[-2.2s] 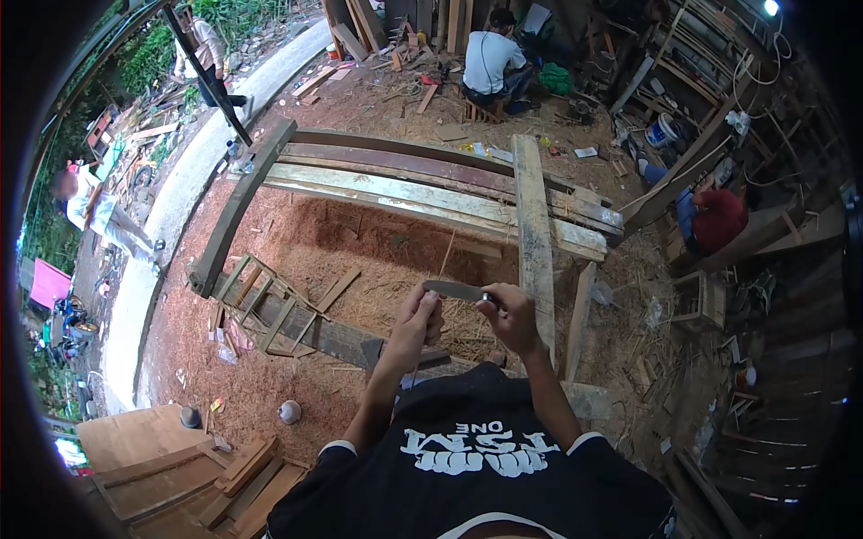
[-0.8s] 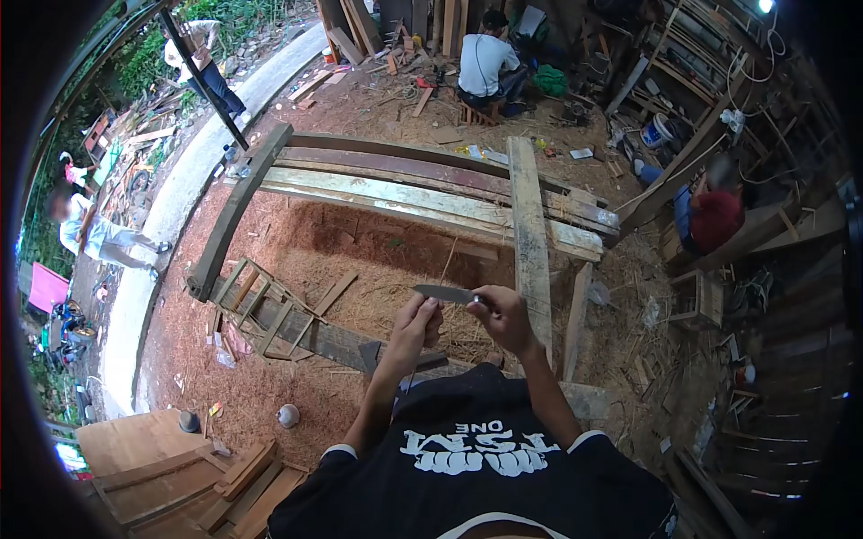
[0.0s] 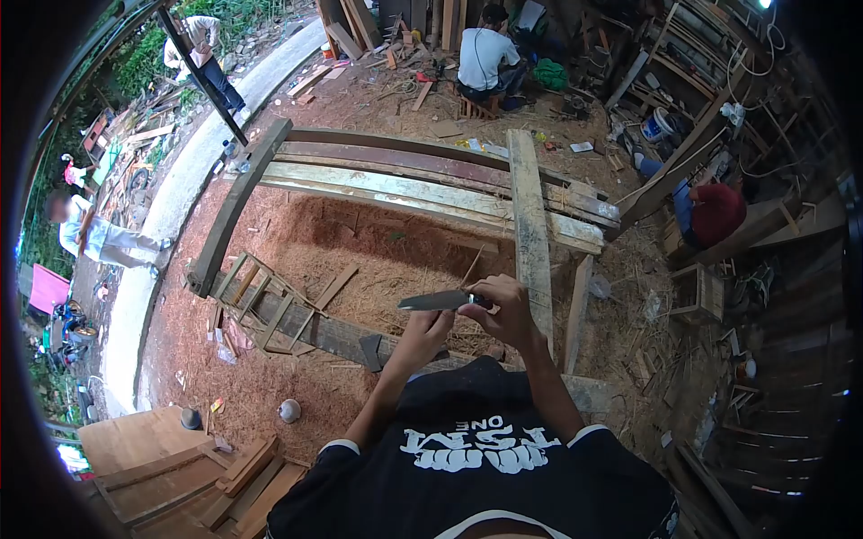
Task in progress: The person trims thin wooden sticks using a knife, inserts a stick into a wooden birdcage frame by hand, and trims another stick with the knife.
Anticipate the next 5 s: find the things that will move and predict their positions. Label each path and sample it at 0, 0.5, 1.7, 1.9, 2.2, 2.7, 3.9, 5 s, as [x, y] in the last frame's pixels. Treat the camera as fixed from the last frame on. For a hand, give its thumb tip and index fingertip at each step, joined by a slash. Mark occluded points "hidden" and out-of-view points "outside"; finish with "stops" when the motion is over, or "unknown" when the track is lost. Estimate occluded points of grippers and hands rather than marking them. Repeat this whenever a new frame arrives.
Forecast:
steel knife with dark handle: [449, 299] [548, 239] [460, 298] [550, 253] [531, 298] [497, 335] [455, 318] [482, 265]
thin wooden stick: [456, 294] [430, 319] [462, 295] [470, 315] [466, 313] [485, 348] [434, 324] [400, 238]
left hand: [450, 308]/[456, 312] [427, 320]/[434, 329] [456, 304]/[463, 309] [463, 322]/[469, 327] [471, 305]/[480, 307] [497, 340]/[498, 353] [431, 342]/[437, 350] [419, 270]/[408, 257]
right hand: [458, 312]/[472, 295] [549, 247]/[556, 255] [470, 308]/[481, 296] [555, 264]/[557, 272] [528, 304]/[530, 308] [502, 351]/[516, 340] [460, 328]/[467, 315] [471, 281]/[467, 292]

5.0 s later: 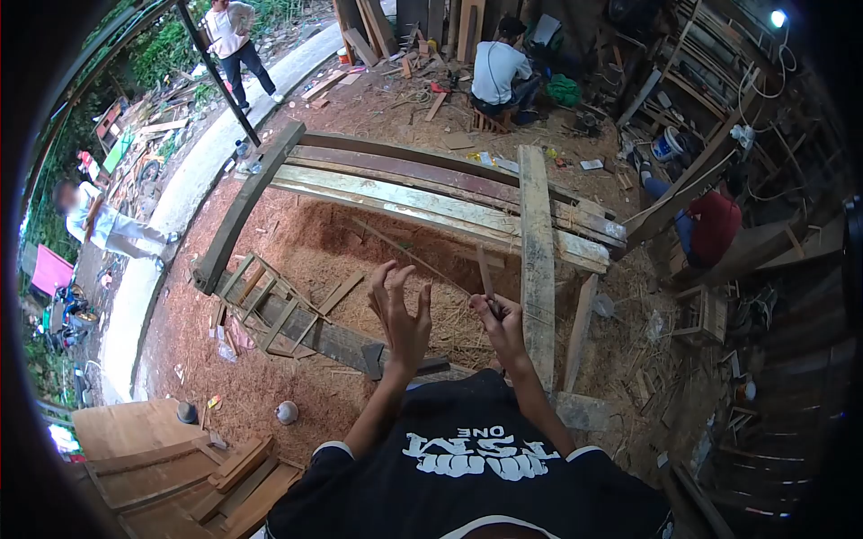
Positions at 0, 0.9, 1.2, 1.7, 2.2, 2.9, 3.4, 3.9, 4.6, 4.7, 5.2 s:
steel knife with dark handle: [488, 283] [467, 276] [443, 296] [447, 321] [494, 270] [478, 287] [465, 298] [510, 271] [488, 273] [487, 272] [446, 338]
thin wooden stick: [409, 253] [441, 264] [454, 271] [475, 272] [463, 297] [458, 305] [458, 315] [444, 313] [483, 296] stops
left hand: [426, 286]/[416, 272] [438, 288]/[448, 289] [447, 308]/[450, 301] [452, 326]/[455, 325] [439, 329]/[447, 331] [454, 305]/[461, 314] [454, 320]/[461, 329] [440, 320]/[449, 326] [457, 338]/[468, 334] [457, 335]/[466, 323] [447, 337]/[457, 319]
right hand: [476, 298]/[472, 309] [476, 291]/[474, 299] [456, 307]/[463, 310] [461, 335]/[475, 318] [499, 284]/[517, 279] [482, 302]/[499, 296] [474, 312]/[492, 302] [514, 288]/[526, 289] [497, 287]/[486, 285] [493, 290]/[483, 288] [458, 350]/[469, 329]

